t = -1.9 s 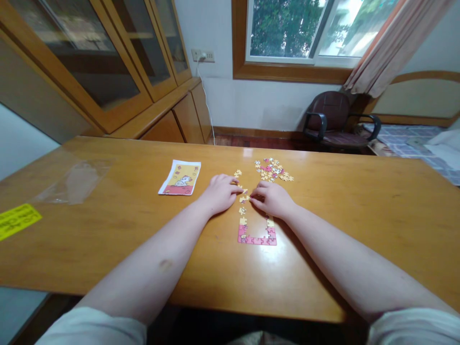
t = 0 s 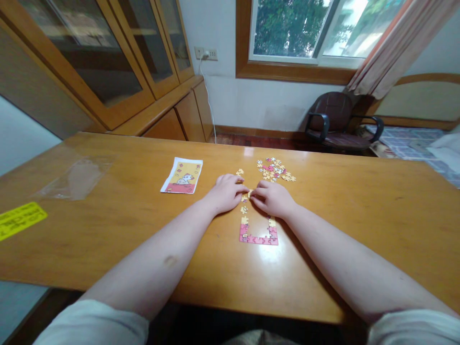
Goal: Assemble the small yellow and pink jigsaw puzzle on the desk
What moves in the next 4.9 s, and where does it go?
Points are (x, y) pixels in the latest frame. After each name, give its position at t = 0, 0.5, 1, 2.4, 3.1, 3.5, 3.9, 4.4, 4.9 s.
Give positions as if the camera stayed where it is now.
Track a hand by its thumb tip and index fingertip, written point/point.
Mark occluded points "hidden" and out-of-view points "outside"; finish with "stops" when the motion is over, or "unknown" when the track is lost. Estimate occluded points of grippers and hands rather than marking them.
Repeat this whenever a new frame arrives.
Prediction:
left hand: (243, 193)/(249, 192) (243, 193)/(249, 192) (244, 194)/(249, 194) (236, 190)/(245, 191) (243, 196)/(245, 194) (243, 196)/(245, 193) (246, 204)/(243, 202) (245, 202)/(245, 202) (245, 200)/(244, 199)

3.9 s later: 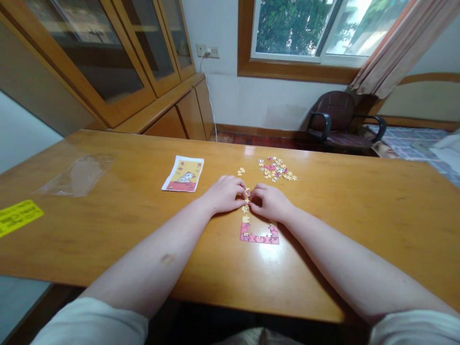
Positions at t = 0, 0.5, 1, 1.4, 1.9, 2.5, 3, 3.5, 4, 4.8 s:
left hand: (247, 202)/(244, 200) (246, 201)/(246, 200) (246, 198)/(245, 198) (243, 195)/(244, 193) (243, 194)/(246, 194) (242, 194)/(246, 193) (243, 191)/(245, 191) (217, 174)/(221, 174) (227, 183)/(233, 181) (230, 183)/(226, 184)

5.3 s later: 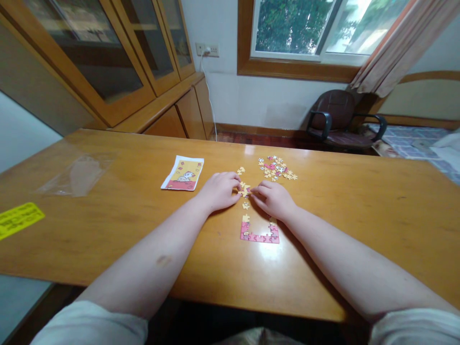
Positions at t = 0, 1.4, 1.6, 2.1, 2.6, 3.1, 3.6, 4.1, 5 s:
yellow puzzle piece: (240, 193) (247, 199) (247, 199) (247, 200) (247, 200) hidden hidden hidden (246, 200)
left hand: (241, 193)/(240, 193) (244, 192)/(248, 189) (244, 193)/(247, 191) (247, 195)/(247, 192) (247, 195)/(248, 190) (245, 207)/(241, 204) (246, 207)/(244, 207) (247, 208)/(244, 208) (243, 198)/(245, 195)
right hand: (252, 196)/(250, 192) (253, 200)/(252, 200) (252, 200)/(252, 200) (252, 200)/(252, 200) (252, 201)/(251, 201) (250, 208)/(246, 205) (249, 211)/(248, 209) stops

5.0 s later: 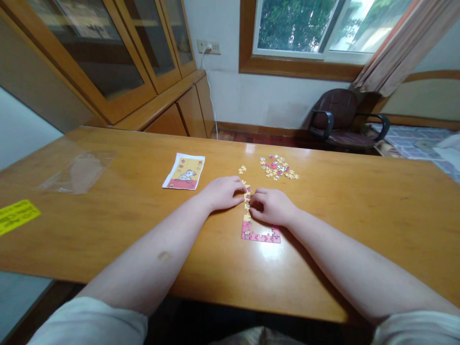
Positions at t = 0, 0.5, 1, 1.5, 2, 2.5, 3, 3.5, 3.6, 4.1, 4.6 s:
yellow puzzle piece: (242, 170) (242, 170) (242, 170) (242, 170) (242, 170) (242, 170) (242, 175) (241, 178) (240, 178) (242, 179) (249, 180)
left hand: (244, 197)/(246, 194) (245, 198)/(246, 194) (245, 199)/(246, 195) (234, 178)/(235, 177) (242, 184)/(245, 182) (244, 182)/(242, 169) (242, 179)/(245, 176) (239, 178)/(243, 176) (237, 177)/(243, 175) (241, 180)/(241, 179) (245, 180)/(249, 179)
right hand: (252, 208)/(252, 206) (252, 206)/(251, 203) (252, 208)/(248, 206) (254, 199)/(251, 199) (262, 186)/(260, 191) (263, 183)/(261, 189) (262, 183)/(260, 189) (262, 184)/(260, 190) (262, 184)/(260, 190) (262, 183)/(261, 190) (265, 182)/(261, 184)

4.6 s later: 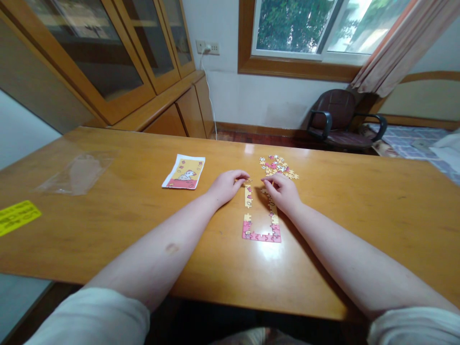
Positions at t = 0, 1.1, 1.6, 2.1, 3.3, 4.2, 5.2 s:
yellow puzzle piece: (249, 180) (251, 187) stops
left hand: (245, 180)/(249, 179) (249, 201)/(248, 193) (251, 200)/(249, 192) (251, 200)/(249, 192) (250, 199)/(251, 190) (234, 180)/(235, 177) (235, 185)/(235, 184)
right hand: (265, 182)/(261, 184) (260, 185)/(257, 184) (255, 187)/(253, 185) (253, 188)/(251, 188) (266, 181)/(265, 186) (248, 241)/(247, 234) (270, 194)/(268, 202)

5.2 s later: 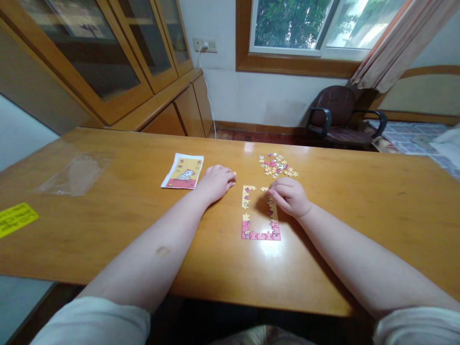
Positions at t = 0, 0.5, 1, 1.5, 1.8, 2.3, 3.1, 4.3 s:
yellow puzzle piece: (233, 182) (238, 180) (253, 190) stops
left hand: (234, 183)/(234, 183) (239, 182)/(237, 179) (253, 190)/(248, 186) (248, 188)/(248, 183) (249, 197)/(250, 188) (251, 198)/(251, 189) (250, 197)/(251, 189) (231, 183)/(234, 183)
right hand: (269, 192)/(268, 200) (264, 191)/(262, 194) (256, 194)/(253, 191) (261, 191)/(260, 189) (263, 192)/(260, 189) (264, 190)/(260, 189) (262, 188)/(259, 190) (268, 184)/(262, 184)

